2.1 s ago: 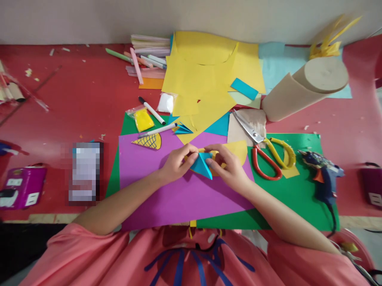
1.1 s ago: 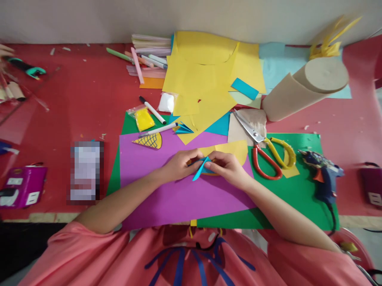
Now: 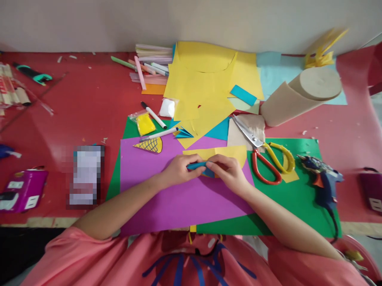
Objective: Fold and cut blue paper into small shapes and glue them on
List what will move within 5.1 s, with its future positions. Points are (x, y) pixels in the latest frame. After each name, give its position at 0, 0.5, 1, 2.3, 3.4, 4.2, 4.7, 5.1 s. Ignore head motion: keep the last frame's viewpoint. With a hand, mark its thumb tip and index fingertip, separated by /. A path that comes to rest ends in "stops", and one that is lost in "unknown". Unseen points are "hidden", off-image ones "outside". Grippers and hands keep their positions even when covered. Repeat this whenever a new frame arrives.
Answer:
folded blue paper piece: (201, 167) (197, 166) (198, 168) (202, 157) (207, 159) (210, 166) stops
left hand: (204, 168)/(200, 169) (202, 156)/(193, 163) (200, 156)/(199, 155) (204, 160)/(199, 164) (204, 162)/(199, 165) (202, 163)/(202, 163) (196, 163)/(199, 166) (201, 157)/(198, 164)
right hand: (207, 163)/(208, 170) (204, 167)/(209, 176) (204, 166)/(208, 174) (207, 161)/(208, 164) (206, 162)/(206, 163) (210, 159)/(211, 163) (211, 155)/(212, 166) (208, 158)/(210, 165)

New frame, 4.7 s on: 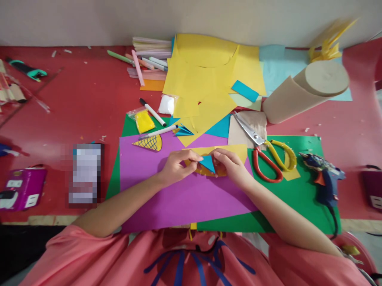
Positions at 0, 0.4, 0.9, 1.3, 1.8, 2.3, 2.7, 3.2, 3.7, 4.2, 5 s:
folded blue paper piece: (208, 163) (208, 163) (209, 163) (207, 164) (206, 158) (203, 162) (205, 159) (203, 166) (205, 159) (206, 153) (201, 154)
left hand: (196, 161)/(200, 164) (201, 155)/(198, 162) (202, 156)/(197, 166) (203, 159)/(195, 169) (201, 158)/(195, 168) (204, 161)/(198, 170) (206, 162)/(196, 173) (205, 161)/(191, 171) (201, 158)/(195, 168) (199, 154)/(194, 163) (201, 155)/(198, 159)
right hand: (211, 153)/(213, 164) (209, 156)/(211, 163) (210, 155)/(213, 163) (208, 156)/(210, 164) (206, 161)/(209, 166) (207, 160)/(210, 164) (212, 156)/(215, 163) (202, 168)/(207, 173) (208, 161)/(211, 165) (212, 154)/(214, 161) (217, 167)/(214, 164)

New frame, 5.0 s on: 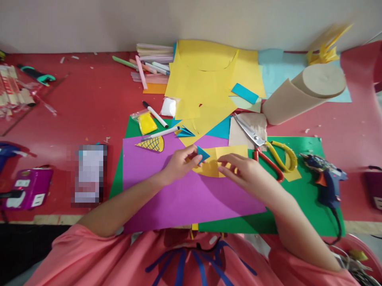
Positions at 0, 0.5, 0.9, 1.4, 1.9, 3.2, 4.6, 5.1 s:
dark blue hot glue gun: (328, 176) (328, 175) (309, 165) (264, 141) (245, 149) (242, 152) (241, 154) (238, 156)
left hand: (203, 156)/(200, 159) (204, 156)/(200, 160) (204, 157)/(200, 162) (198, 151)/(192, 159) (198, 148)/(193, 156) stops
right hand: (218, 167)/(215, 164) (320, 187)/(329, 186) unknown

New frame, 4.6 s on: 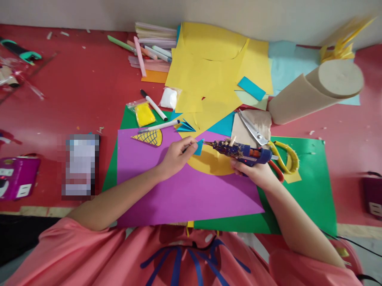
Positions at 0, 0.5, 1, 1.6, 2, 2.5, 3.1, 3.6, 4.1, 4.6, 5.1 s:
folded blue paper piece: (199, 147) (197, 147) (197, 144) (195, 143) (194, 143) (193, 141) (192, 141) (189, 140) (189, 141) (197, 146) (201, 151)
folded blue paper piece: (186, 126) (186, 126) (186, 126) (186, 126) (186, 126) (186, 126) (186, 126) (186, 126) (190, 119) (219, 145) (209, 148)
dark blue hot glue gun: (245, 154) (242, 155) (240, 156) (239, 157) (239, 158) (266, 152) (330, 168) stops
left hand: (198, 144)/(192, 153) (197, 143)/(191, 152) (195, 141)/(190, 150) (193, 139)/(189, 148) (193, 139)/(188, 148) (192, 138)/(188, 145) (190, 139)/(187, 146) (187, 138)/(184, 144) (187, 138)/(184, 144) (192, 144)/(188, 151) (198, 148)/(195, 155)
right hand: (229, 161)/(234, 165) (228, 163)/(233, 167) (227, 165)/(229, 167) (226, 166)/(230, 168) (226, 167)/(234, 171) (255, 160)/(254, 160) (361, 162)/(358, 181) (198, 134)/(195, 134) (195, 115)/(191, 117) (219, 143)/(223, 139) (210, 149)/(213, 146)

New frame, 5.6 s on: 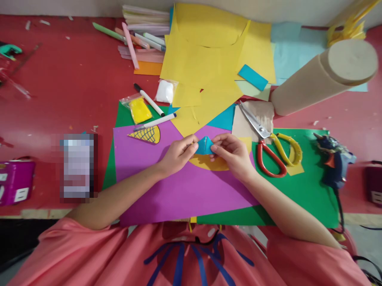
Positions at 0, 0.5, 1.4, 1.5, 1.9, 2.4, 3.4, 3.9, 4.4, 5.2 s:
left hand: (197, 144)/(193, 152) (197, 144)/(193, 152) (198, 144)/(193, 152) (198, 144)/(193, 152) (199, 145)/(194, 152) (200, 148)/(198, 152) (203, 150)/(200, 153) (203, 150)/(200, 153) (198, 145)/(194, 151) (199, 146)/(193, 152)
right hand: (211, 146)/(214, 142) (211, 147)/(213, 143) (210, 146)/(213, 143) (210, 146)/(213, 143) (210, 147)/(214, 144) (211, 149)/(213, 148) (210, 150)/(212, 150) (209, 150)/(210, 151) (210, 149)/(210, 140) (221, 148)/(216, 150)

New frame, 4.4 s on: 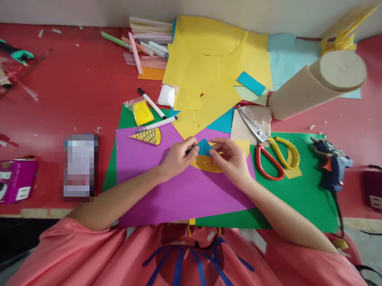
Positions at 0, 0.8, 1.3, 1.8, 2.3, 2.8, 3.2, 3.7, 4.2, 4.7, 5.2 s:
folded blue paper piece: (201, 148) (200, 148) (199, 148) (198, 146) (200, 147) (200, 148) (202, 149) (204, 155) (201, 154) (199, 154) (197, 154)
folded blue paper piece: (207, 148) (212, 146) (206, 150) (203, 161) (209, 147) (207, 148) (207, 150) (208, 159) (204, 158) stops
left hand: (198, 147)/(194, 153) (199, 147)/(193, 153) (198, 146)/(192, 153) (195, 143)/(190, 151) (197, 146)/(192, 153) (197, 146)/(191, 153) (198, 148)/(193, 155) (201, 151)/(199, 152) (201, 151)/(196, 153) (202, 154)/(200, 154) (204, 155)/(200, 156)
right hand: (209, 150)/(209, 143) (220, 150)/(215, 152) (217, 155)/(209, 158) (214, 163)/(210, 167) (212, 149)/(216, 154) (210, 151)/(216, 156) (211, 152)/(216, 157) (210, 156)/(212, 160) (205, 156)/(206, 160) (205, 158)/(207, 157) (208, 157)/(209, 157)

